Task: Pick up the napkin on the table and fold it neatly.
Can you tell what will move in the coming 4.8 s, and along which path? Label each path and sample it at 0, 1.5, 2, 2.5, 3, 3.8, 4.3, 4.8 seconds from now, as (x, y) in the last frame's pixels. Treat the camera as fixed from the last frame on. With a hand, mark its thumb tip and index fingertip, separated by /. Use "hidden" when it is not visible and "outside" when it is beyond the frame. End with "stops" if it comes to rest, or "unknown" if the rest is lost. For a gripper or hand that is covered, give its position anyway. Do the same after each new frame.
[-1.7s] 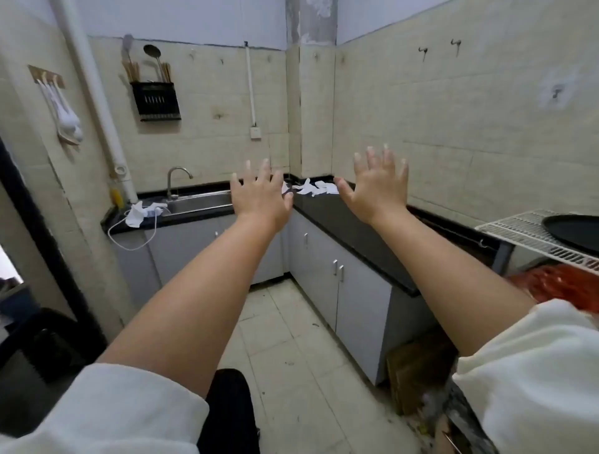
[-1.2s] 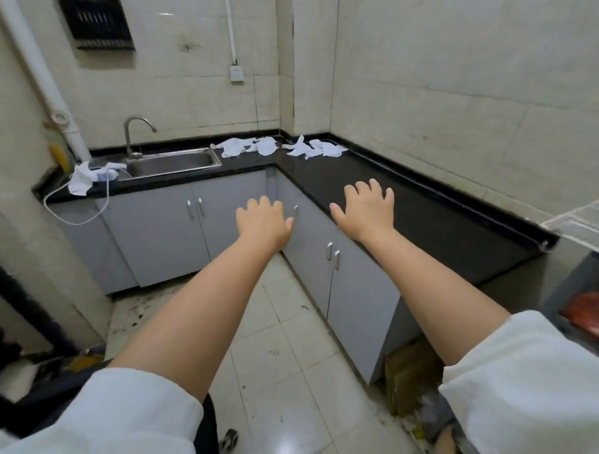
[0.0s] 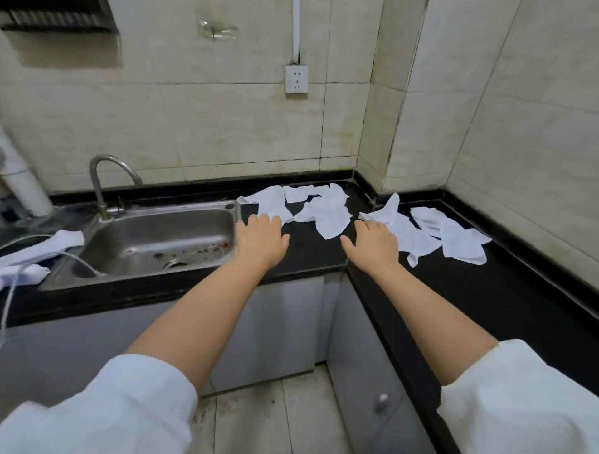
white cloth napkin: (329, 217) (389, 196) (552, 272) (470, 357) (477, 374) (539, 329) (486, 363) (491, 365)
left hand: (285, 233)/(272, 223) (380, 174)/(378, 182) (506, 262)/(504, 267) (435, 316)/(430, 322) (475, 318)/(475, 323) (493, 284)/(489, 290) (442, 322)/(435, 327) (465, 321)/(480, 324)
right hand: (345, 236)/(358, 229) (414, 195)/(411, 196) (595, 295)/(597, 306) (514, 414)/(510, 403) (556, 433)/(549, 432) (598, 393)/(593, 398) (514, 424)/(522, 435) (523, 428)/(517, 427)

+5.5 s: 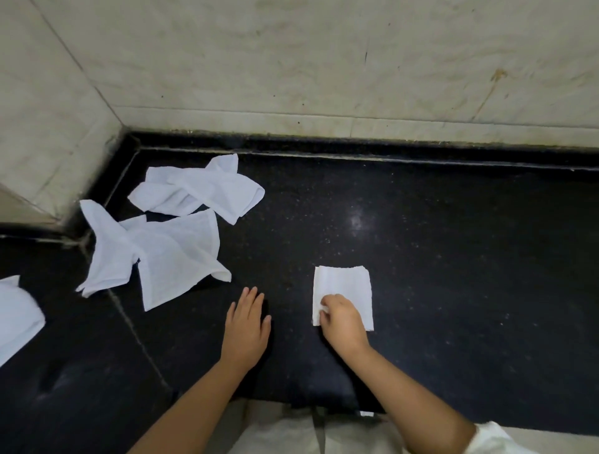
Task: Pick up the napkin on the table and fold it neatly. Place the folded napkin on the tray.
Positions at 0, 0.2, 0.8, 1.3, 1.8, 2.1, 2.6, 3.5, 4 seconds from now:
white cloth napkin: (343, 295) (341, 294) (339, 295) (422, 321) outside outside hidden outside outside
left hand: (269, 312)/(261, 289) (275, 311)/(270, 295) (328, 337)/(324, 317) (380, 326)/(387, 324) outside outside outside outside outside
right hand: (327, 304)/(322, 307) (316, 302)/(316, 300) (372, 362)/(359, 348) (440, 335)/(428, 328) outside outside unknown

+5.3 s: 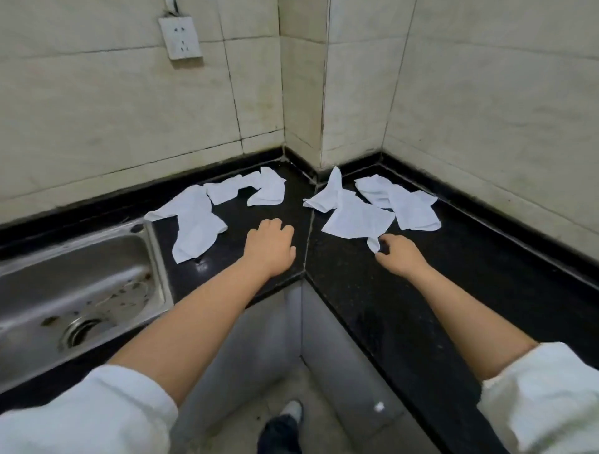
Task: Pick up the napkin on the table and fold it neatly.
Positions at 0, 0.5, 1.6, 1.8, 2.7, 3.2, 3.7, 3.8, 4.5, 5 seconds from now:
white cloth napkin: (358, 219) (359, 223) (429, 329) (422, 351) (426, 357) (466, 296) (431, 334) (432, 335) (412, 302) (409, 308)
left hand: (294, 242)/(288, 225) (327, 230)/(327, 222) (384, 288)/(386, 297) (377, 304)/(386, 311) (413, 290)/(419, 290) (424, 256)/(410, 263) (401, 288)/(409, 278) (405, 291)/(415, 274) (379, 259)/(379, 254) (359, 262)/(358, 265)
right hand: (375, 255)/(381, 242) (371, 240)/(370, 248) (457, 376)/(448, 377) (456, 391)/(447, 386) (500, 373)/(496, 363) (513, 339)/(505, 346) (468, 364)/(484, 385) (466, 366)/(481, 386) (393, 289)/(391, 288) (381, 284)/(378, 289)

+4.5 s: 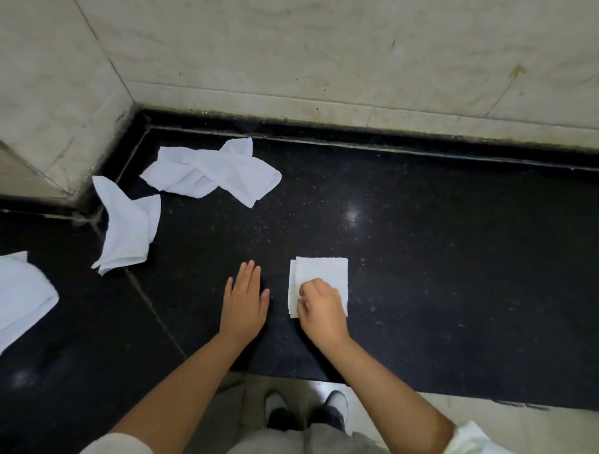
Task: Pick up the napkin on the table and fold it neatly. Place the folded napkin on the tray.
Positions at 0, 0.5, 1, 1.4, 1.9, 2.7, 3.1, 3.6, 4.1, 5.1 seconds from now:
white cloth napkin: (320, 283) (317, 286) (318, 286) (342, 290) outside outside outside outside outside hidden
left hand: (269, 284)/(255, 264) (249, 303)/(244, 294) (303, 334)/(302, 325) (316, 309)/(323, 303) outside outside outside outside outside outside
right hand: (307, 303)/(305, 305) (288, 303)/(288, 308) (343, 351)/(328, 330) (364, 308)/(357, 316) outside outside outside outside outside outside

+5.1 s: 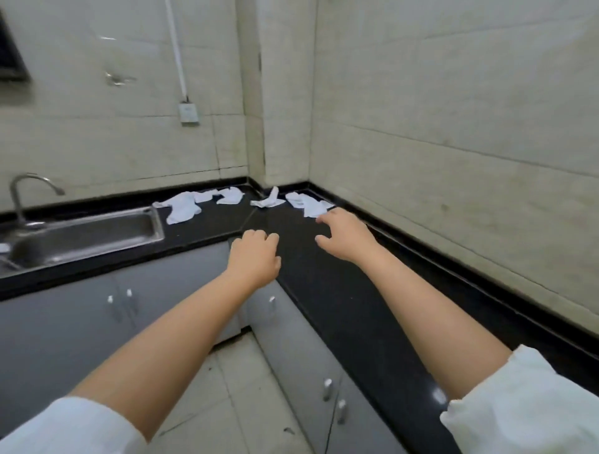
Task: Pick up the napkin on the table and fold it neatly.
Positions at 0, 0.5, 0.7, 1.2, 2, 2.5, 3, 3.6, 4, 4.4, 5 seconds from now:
white cloth napkin: (183, 212) (183, 212) (183, 212) (183, 212) (179, 206) (247, 185) (302, 224) (304, 252) (307, 255) (307, 250) (310, 247)
left hand: (277, 252)/(272, 235) (173, 203)/(167, 201) (161, 207)/(157, 206) (160, 208)/(158, 211) (174, 212)/(175, 215) (234, 177)/(234, 184) (285, 220)/(283, 225) (301, 234)/(301, 237) (307, 235)/(307, 239) (307, 234)/(310, 235) (279, 246)/(280, 245)
right hand: (316, 236)/(316, 219) (223, 186)/(223, 180) (208, 195)/(208, 192) (196, 202)/(198, 201) (196, 200)/(195, 203) (268, 181)/(269, 183) (308, 247)/(306, 245) (329, 259)/(328, 263) (333, 260)/(334, 264) (332, 254)/(335, 256) (309, 264)/(311, 270)

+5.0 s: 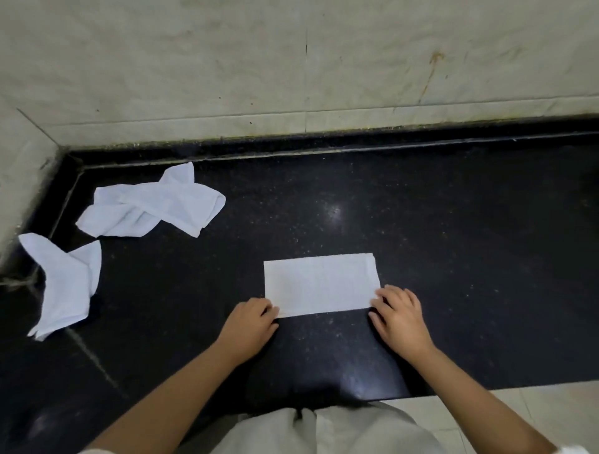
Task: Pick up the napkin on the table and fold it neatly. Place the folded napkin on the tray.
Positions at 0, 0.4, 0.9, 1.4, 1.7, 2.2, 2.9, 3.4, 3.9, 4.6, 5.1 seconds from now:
white cloth napkin: (322, 285) (326, 284) (324, 284) (286, 280) (287, 284) (286, 284) (289, 282) (332, 286) outside outside outside
left hand: (273, 341)/(270, 336) (287, 283)/(275, 257) (286, 288)/(275, 259) (231, 302)/(221, 287) (227, 328)/(224, 324) (263, 266)/(264, 266) (284, 313)/(285, 315) (311, 308)/(307, 313) outside outside outside
right hand: (374, 315)/(376, 315) (376, 293)/(388, 294) (377, 293)/(383, 299) (273, 320)/(272, 313) (274, 316)/(276, 313) (289, 313)/(288, 322) (327, 333)/(315, 316) (359, 306)/(351, 311) outside outside outside

